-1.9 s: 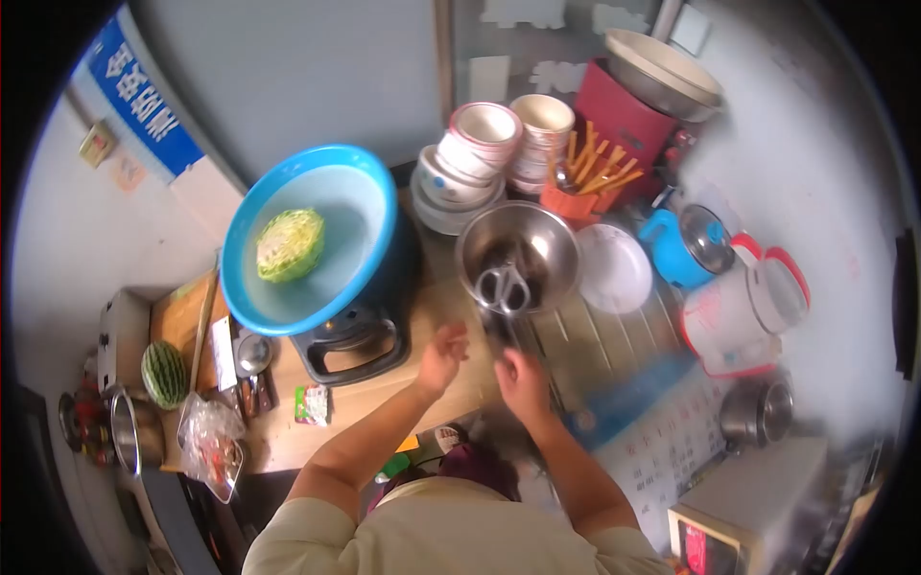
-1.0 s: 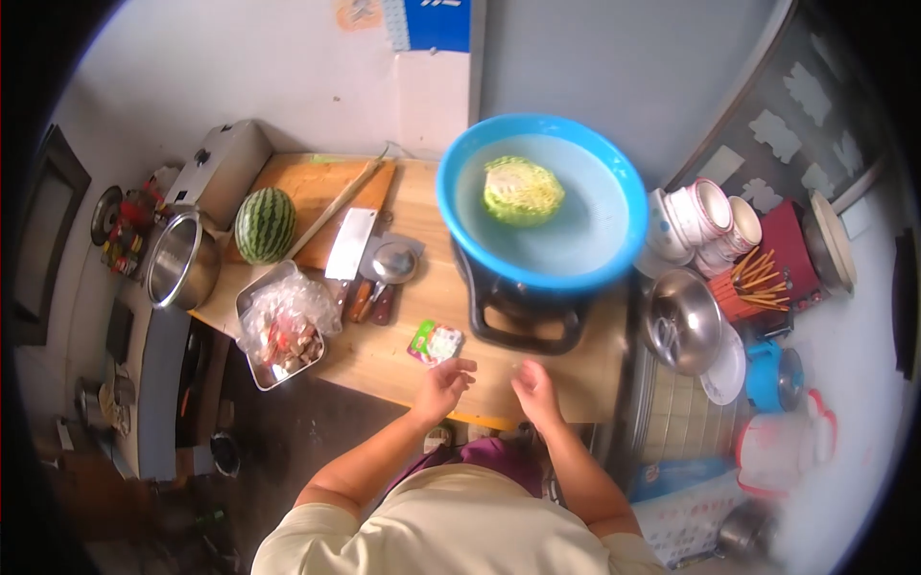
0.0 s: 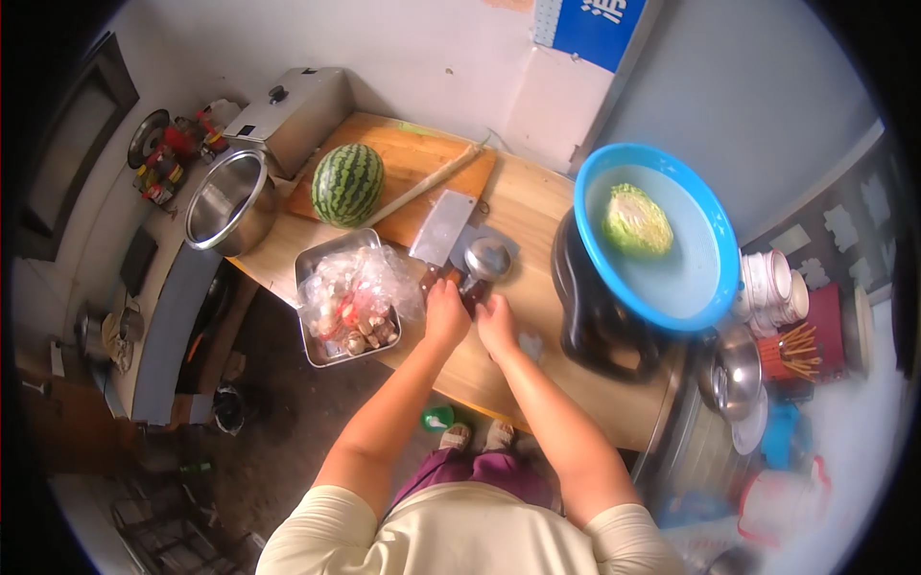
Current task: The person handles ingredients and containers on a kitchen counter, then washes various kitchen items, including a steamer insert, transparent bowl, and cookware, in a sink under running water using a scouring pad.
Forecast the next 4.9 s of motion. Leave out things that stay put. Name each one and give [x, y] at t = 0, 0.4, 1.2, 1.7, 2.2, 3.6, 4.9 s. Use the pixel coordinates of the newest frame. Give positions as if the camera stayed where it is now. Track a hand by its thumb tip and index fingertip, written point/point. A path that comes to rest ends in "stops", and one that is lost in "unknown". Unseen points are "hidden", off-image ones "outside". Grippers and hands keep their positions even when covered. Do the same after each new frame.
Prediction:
cleaver with wooden handle: [442, 230] [442, 230] [443, 229] [461, 236] [608, 374] [774, 413] [680, 435]
steel ladle and spatula with wooden handles: [485, 263] [492, 266] [504, 271] [521, 318] [638, 421] [733, 385] [733, 385]
left hand: [461, 301]/[451, 283] [471, 291]/[465, 291] [446, 291]/[437, 264] [472, 296]/[458, 268] [548, 455]/[574, 421] [728, 468]/[760, 439] [620, 472]/[628, 467]
right hand: [480, 305]/[491, 297] [480, 278]/[480, 284] [489, 299]/[493, 291] [507, 366]/[513, 351] [595, 457]/[605, 444] [748, 455]/[749, 440] [665, 469]/[689, 452]

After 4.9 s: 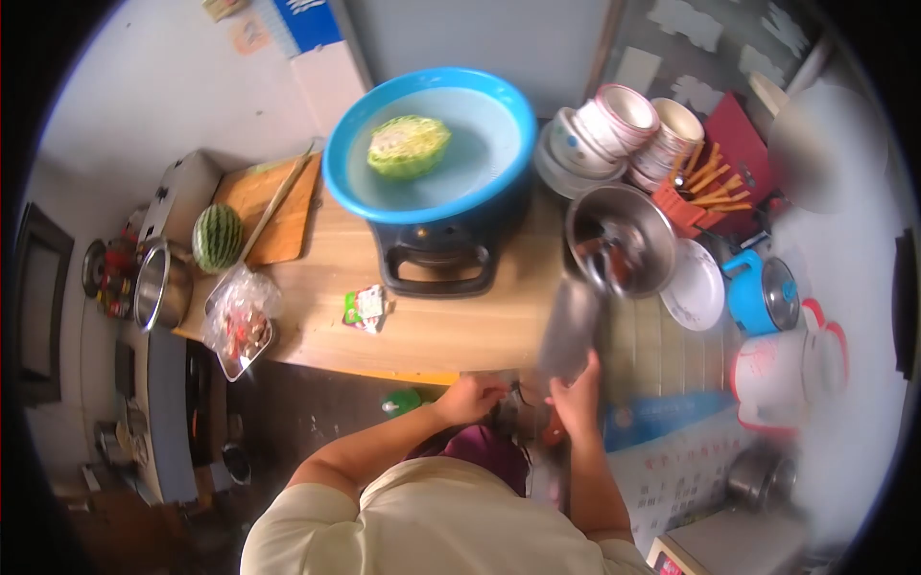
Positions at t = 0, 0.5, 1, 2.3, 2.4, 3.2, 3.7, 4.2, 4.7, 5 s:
cleaver with wooden handle: [568, 333] [508, 329] hidden hidden hidden hidden hidden hidden hidden hidden
clear plastic bag of garlic: [242, 309] [242, 309] [242, 309] [175, 369] [175, 380] [188, 330] [276, 267] [306, 292] [286, 302] [307, 307]
white garlic bulb: hidden hidden hidden [241, 332] [241, 334] [242, 343] [257, 280] [324, 271] [271, 286] [294, 293]
left hand: [497, 395]/[507, 387] [369, 396]/[377, 384] [220, 382]/[201, 363] [136, 366]/[137, 369] [136, 377]/[137, 380] [140, 326]/[142, 324] [221, 261]/[231, 256] [237, 289]/[251, 277] [224, 310]/[242, 287] [247, 316]/[246, 298]
right hand: [557, 378]/[591, 350] [507, 366]/[527, 342] [238, 346]/[219, 302] [242, 331]/[236, 331] [246, 334]/[242, 334] [238, 352]/[240, 337] [247, 261]/[252, 250] [321, 248]/[321, 245] [264, 266]/[263, 283] [287, 271]/[289, 286]

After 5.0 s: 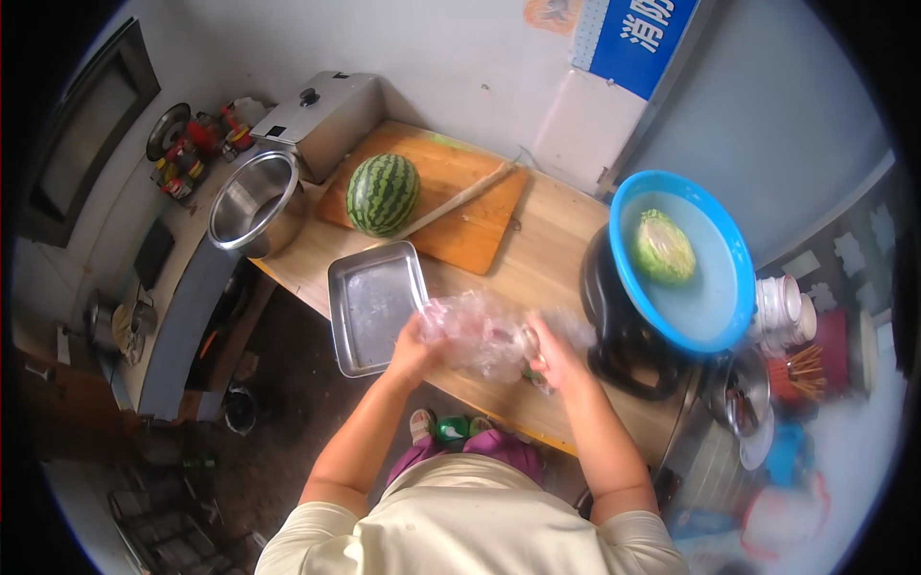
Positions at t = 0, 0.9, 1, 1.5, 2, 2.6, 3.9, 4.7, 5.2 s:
clear plastic bag of garlic: [479, 335] [464, 356] [461, 358] [474, 353] [478, 384] [512, 380] [566, 542] [549, 533] [513, 527]
left hand: [448, 336]/[442, 307] [436, 316]/[436, 314] [434, 319]/[432, 315] [421, 365]/[425, 334] [464, 354]/[466, 309] [505, 368]/[513, 363] [596, 526]/[601, 518] [566, 539]/[591, 522] [509, 523]/[524, 486]
right hand: [531, 315]/[522, 329] [496, 323]/[506, 312] [500, 321]/[506, 309] [529, 308]/[535, 296] [501, 346]/[500, 330] [477, 367]/[495, 346] [589, 537]/[637, 513] [563, 544]/[571, 546] [511, 547]/[518, 538]

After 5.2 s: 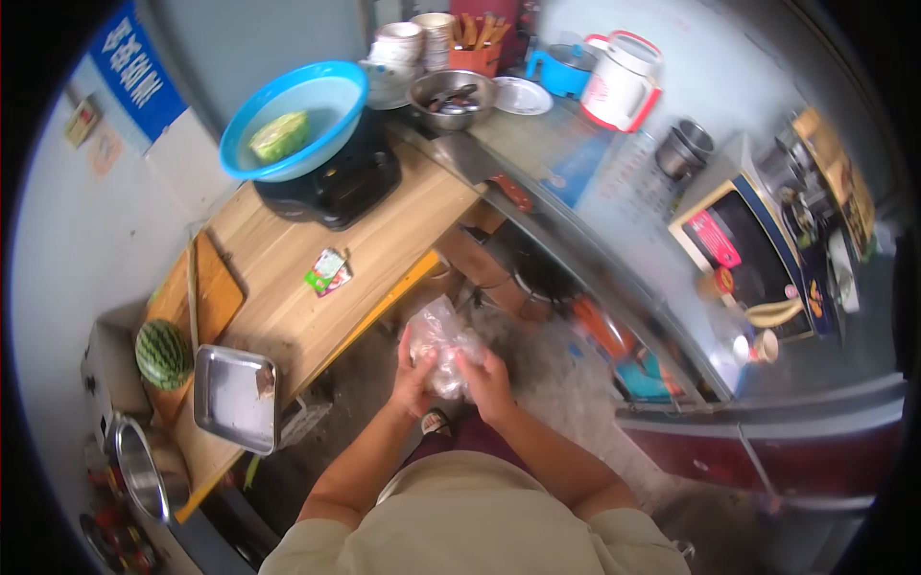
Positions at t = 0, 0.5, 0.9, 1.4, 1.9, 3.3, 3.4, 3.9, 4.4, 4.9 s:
clear plastic bag of garlic: [443, 348] [397, 416] [347, 512] [302, 493] [279, 415] hidden hidden hidden hidden hidden
rectangular steel tray: [236, 397] [236, 397] [236, 397] [236, 397] [236, 397] [233, 412] [233, 424] [232, 513] outside outside
brown chunk of ginger: [265, 381] [265, 381] [265, 381] [265, 381] [265, 381] [237, 397] [232, 409] [230, 497] outside outside
round steel steamer insert: hidden hidden hidden hidden [276, 495] [187, 368] [219, 441] outside outside outside
yellowish scouring pad: hidden hidden hidden hidden [305, 429] [223, 355] hidden hidden hidden hidden
left hand: [435, 351]/[413, 326] [393, 423]/[363, 411] [345, 522]/[329, 517] [289, 532]/[291, 530] [309, 528]/[313, 522] [253, 456]/[238, 443] [253, 469]/[237, 457] [269, 549]/[249, 543] outside outside
right hand: [459, 355]/[455, 346] [412, 402]/[409, 404] [353, 503]/[356, 498] [307, 492]/[303, 485] [287, 413]/[288, 409] [231, 396]/[222, 387] [224, 405]/[215, 396] [235, 507]/[215, 498] outside outside

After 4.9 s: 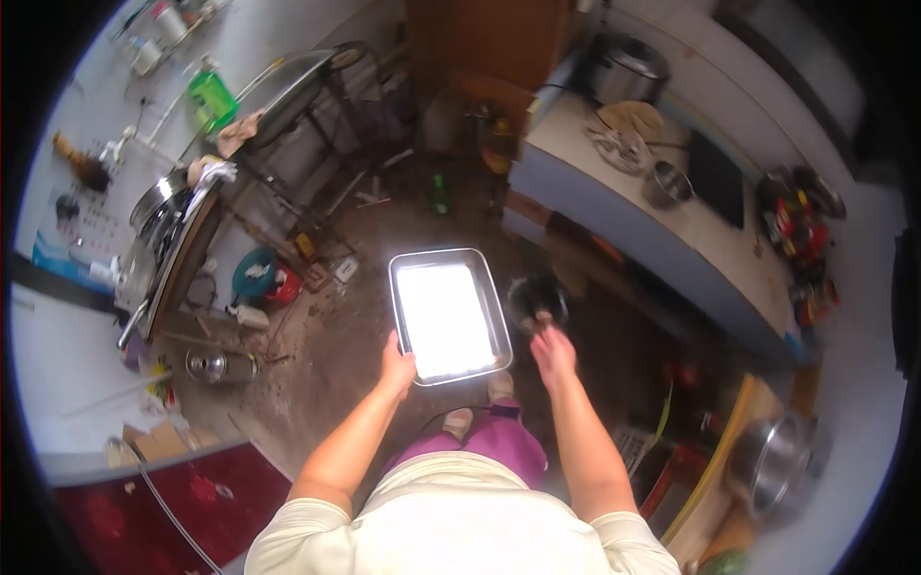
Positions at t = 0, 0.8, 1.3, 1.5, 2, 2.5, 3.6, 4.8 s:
rectangular steel tray: [449, 315] [296, 271] [379, 210] [474, 180] [562, 150] [568, 139] [568, 139] hidden
small steel pot with handle: [666, 185] [666, 185] [666, 185] [666, 185] [666, 185] [666, 185] [612, 277] outside
left hand: [409, 357]/[407, 328] [291, 333]/[278, 316] [337, 255]/[338, 229] [429, 214]/[423, 192] [509, 191]/[494, 180] [537, 168]/[534, 160] [590, 261]/[616, 234] outside
right hand: [546, 330]/[548, 328] [349, 275]/[339, 254] [424, 250]/[431, 230] [503, 229]/[511, 215] [573, 179]/[581, 176] [612, 172]/[614, 191] [613, 299]/[636, 298] outside

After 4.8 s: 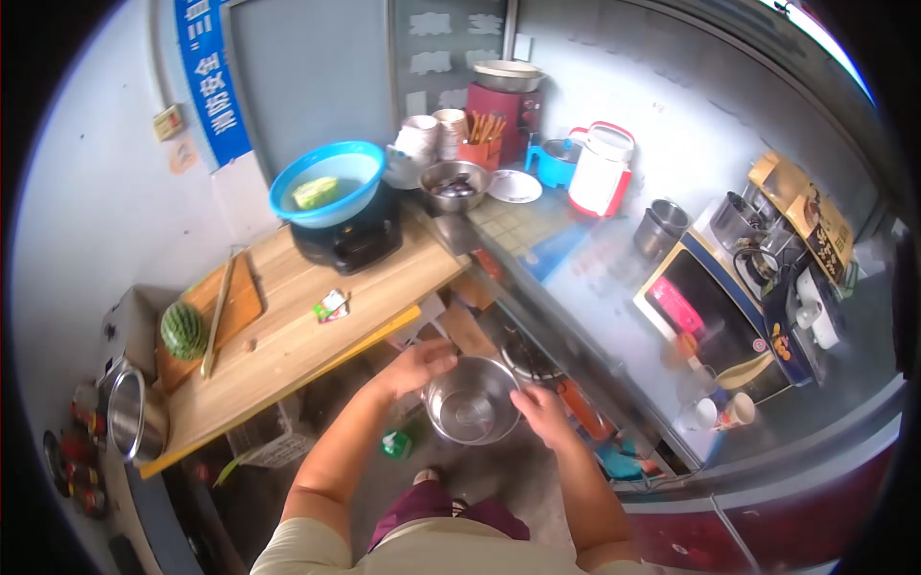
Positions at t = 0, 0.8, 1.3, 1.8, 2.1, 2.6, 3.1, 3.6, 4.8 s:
cleaver with wooden handle: [459, 234] [459, 234] [459, 234] [466, 228] [501, 220] [513, 226] hidden hidden hidden
small steel pot with handle: [472, 400] [527, 189] [513, 175] [512, 175] [512, 175] [512, 175] [512, 175] hidden hidden
left hand: [452, 356]/[449, 343] [464, 200]/[459, 206] [476, 199]/[468, 202] [485, 252]/[490, 243] [496, 256]/[503, 253] [577, 379]/[593, 366] outside outside unknown
right hand: [514, 391]/[516, 405] [537, 190]/[531, 202] [513, 184]/[521, 191] [490, 265]/[495, 247] [494, 269]/[509, 254] [594, 396]/[621, 389] outside outside unknown

